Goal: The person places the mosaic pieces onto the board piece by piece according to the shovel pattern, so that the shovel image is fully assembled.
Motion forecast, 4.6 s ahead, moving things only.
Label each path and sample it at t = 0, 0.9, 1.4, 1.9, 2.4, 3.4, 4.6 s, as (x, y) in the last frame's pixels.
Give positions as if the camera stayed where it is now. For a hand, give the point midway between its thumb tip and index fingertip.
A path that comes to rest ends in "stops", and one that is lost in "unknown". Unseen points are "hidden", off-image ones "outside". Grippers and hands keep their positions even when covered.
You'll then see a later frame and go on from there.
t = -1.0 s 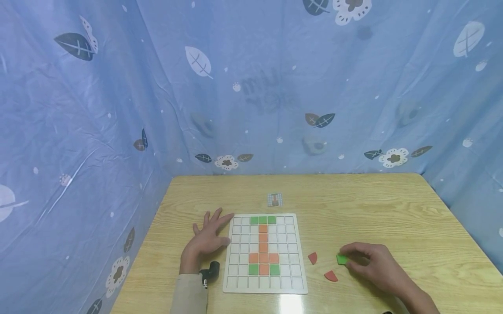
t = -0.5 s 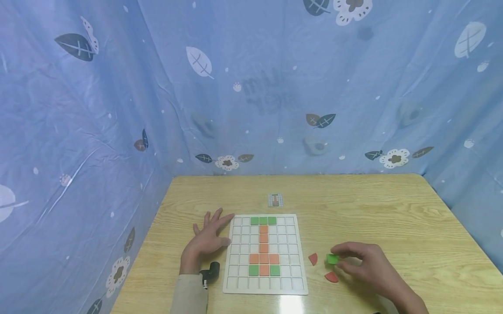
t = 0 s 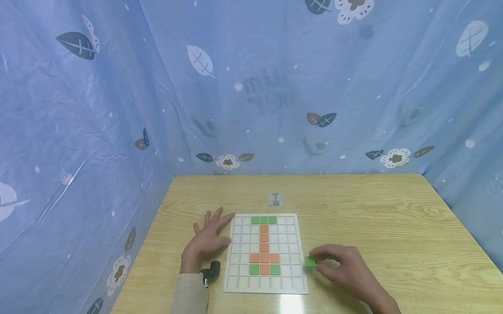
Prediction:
green square tile: (310, 263) (278, 273) (268, 281) stops
right hand: (316, 265) (281, 277) (270, 286) (267, 285) (267, 285) (311, 257) (311, 262)

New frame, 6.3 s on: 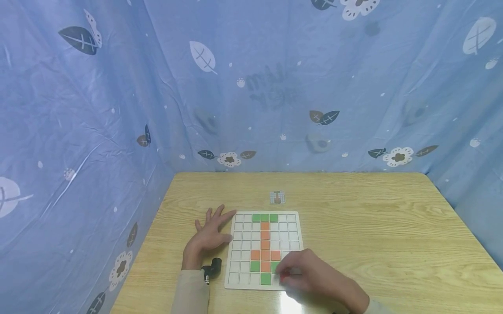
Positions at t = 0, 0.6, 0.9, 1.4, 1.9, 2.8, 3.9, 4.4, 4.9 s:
right hand: (283, 282) (277, 283) (276, 283) (275, 282) (275, 284) (276, 283) (329, 276) stops

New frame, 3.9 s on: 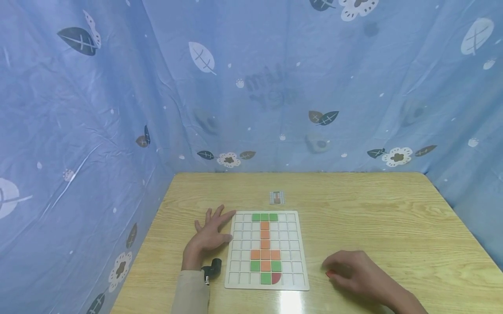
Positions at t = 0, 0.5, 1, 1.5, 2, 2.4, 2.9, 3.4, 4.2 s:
red quarter-circle tile: (330, 274) (330, 273) (330, 270) (312, 265) (283, 269) (265, 273) (256, 276) stops
right hand: (329, 276) (330, 278) (330, 276) (313, 272) (286, 274) (267, 278) (257, 283) (255, 283) (253, 282)

